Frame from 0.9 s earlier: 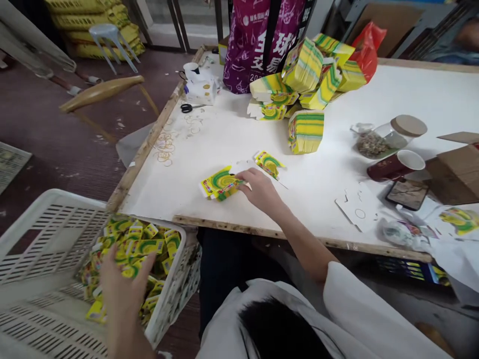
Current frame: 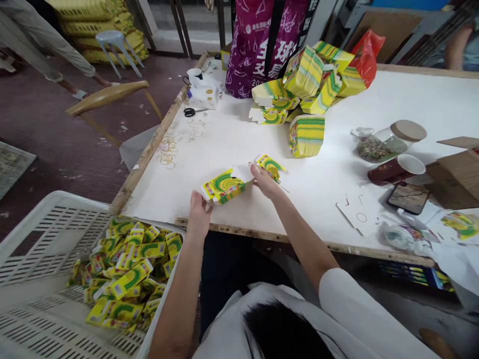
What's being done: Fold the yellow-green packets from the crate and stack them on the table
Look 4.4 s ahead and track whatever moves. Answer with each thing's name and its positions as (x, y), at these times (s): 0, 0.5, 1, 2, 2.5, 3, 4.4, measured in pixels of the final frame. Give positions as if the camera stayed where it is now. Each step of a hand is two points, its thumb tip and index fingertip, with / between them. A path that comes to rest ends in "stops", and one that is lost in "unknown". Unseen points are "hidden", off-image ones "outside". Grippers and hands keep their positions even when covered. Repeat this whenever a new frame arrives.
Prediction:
yellow-green carton: hidden (223, 182) (222, 178) (211, 215) (218, 221) (227, 227) (95, 278)
left hand: (193, 189)/(198, 186) (203, 181)/(194, 179) (203, 183)/(187, 181) (197, 212)/(200, 208) (229, 241)/(213, 211) (235, 234)/(225, 214) (139, 240)/(162, 223)
right hand: (248, 162)/(244, 164) (235, 185)/(236, 175) (236, 188)/(237, 180) (220, 213)/(222, 212) (223, 232)/(213, 225) (227, 216)/(212, 203) (232, 186)/(234, 181)

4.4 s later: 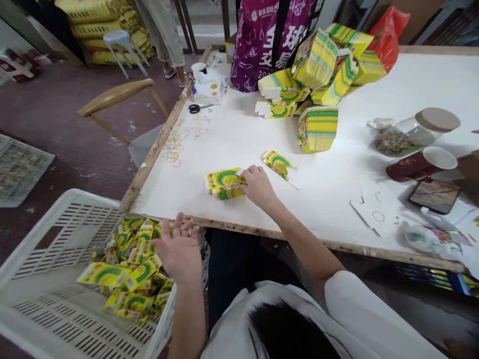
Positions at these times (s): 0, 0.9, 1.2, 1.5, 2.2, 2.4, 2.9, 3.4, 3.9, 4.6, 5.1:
yellow-green carton: (226, 179) (191, 226) (210, 213) (217, 222) (216, 222) (218, 220) (189, 219) hidden hidden hidden hidden
yellow-green carton: hidden hidden hidden hidden hidden hidden hidden (226, 177) (185, 234) (209, 219) (206, 221)
left hand: (146, 238)/(168, 221) (163, 241)/(186, 216) (191, 219)/(184, 209) (228, 235)/(213, 206) (226, 225)/(209, 206) (224, 226)/(213, 208) (199, 226)/(180, 210) (183, 222)/(186, 213) (159, 238)/(186, 219) (201, 221)/(202, 213) (191, 223)/(198, 214)
right hand: (238, 183)/(239, 178) (204, 248)/(208, 227) (227, 209)/(225, 209) (220, 229)/(212, 230) (224, 224)/(206, 207) (226, 222)/(211, 208) (225, 218)/(226, 187) (234, 182)/(237, 179) (207, 256)/(210, 228) (220, 216)/(221, 214) (212, 224)/(218, 221)

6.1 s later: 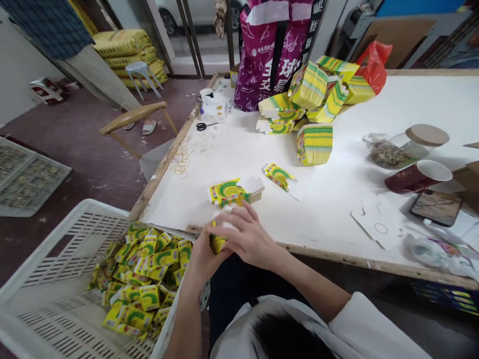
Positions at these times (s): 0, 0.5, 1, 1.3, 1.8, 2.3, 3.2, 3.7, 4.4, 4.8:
yellow-green carton: (220, 234) (229, 239) (225, 234) (224, 238) (188, 232) hidden hidden hidden hidden hidden
yellow-green carton: hidden hidden hidden hidden hidden (228, 188) (209, 233) (219, 238) (225, 236) (225, 237)
left hand: (233, 247)/(219, 221) (239, 246)/(227, 225) (226, 243)/(213, 221) (232, 248)/(222, 226) (197, 240)/(189, 226) (183, 234)/(183, 229) (191, 235)/(196, 226) (233, 244)/(219, 223) unknown
right hand: (223, 240)/(211, 230) (221, 231)/(216, 219) (231, 231)/(221, 210) (233, 241)/(219, 230) (230, 234)/(232, 198) (238, 194)/(240, 190) (219, 235)/(220, 233) (225, 235)/(221, 219) (232, 235)/(213, 218) (232, 246)/(224, 240)

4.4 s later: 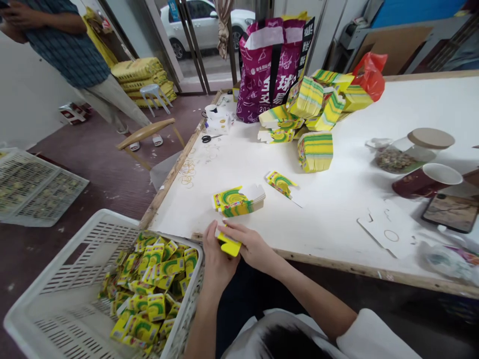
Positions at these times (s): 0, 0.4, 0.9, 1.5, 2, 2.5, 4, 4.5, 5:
yellow-green carton: (228, 242) (229, 244) (135, 275) hidden hidden hidden hidden hidden hidden
yellow-green carton: hidden hidden (231, 197) (202, 249) (219, 241) (227, 241) hidden hidden hidden
yellow-green carton: hidden hidden hidden hidden hidden hidden (232, 195) (198, 251) (221, 240)
right hand: (236, 242)/(217, 225) (236, 252)/(228, 246) (242, 201)/(243, 196) (218, 263)/(223, 245) (231, 235)/(229, 237) (231, 234)/(237, 205) (239, 197)/(242, 194) (215, 269)/(220, 247) (231, 233)/(229, 235)

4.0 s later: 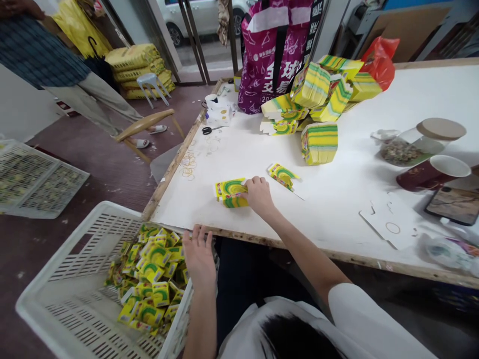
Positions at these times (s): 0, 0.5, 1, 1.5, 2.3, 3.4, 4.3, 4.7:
yellow-green carton: (233, 187) (200, 241) (222, 231) (227, 235) (228, 237) hidden hidden hidden
yellow-green carton: hidden hidden hidden hidden hidden (216, 212) (221, 235) (233, 237)
left hand: (179, 238)/(187, 229) (191, 235)/(203, 225) (205, 231)/(205, 225) (242, 239)/(225, 220) (236, 243)/(225, 226) (193, 237)/(205, 223) (223, 246)/(206, 218) (238, 240)/(221, 220)
right hand: (240, 189)/(243, 186) (217, 259)/(222, 238) (233, 224)/(231, 226) (230, 229)/(233, 198) (236, 240)/(223, 226) (234, 217)/(233, 208) (233, 233)/(225, 238) (225, 231)/(223, 211)

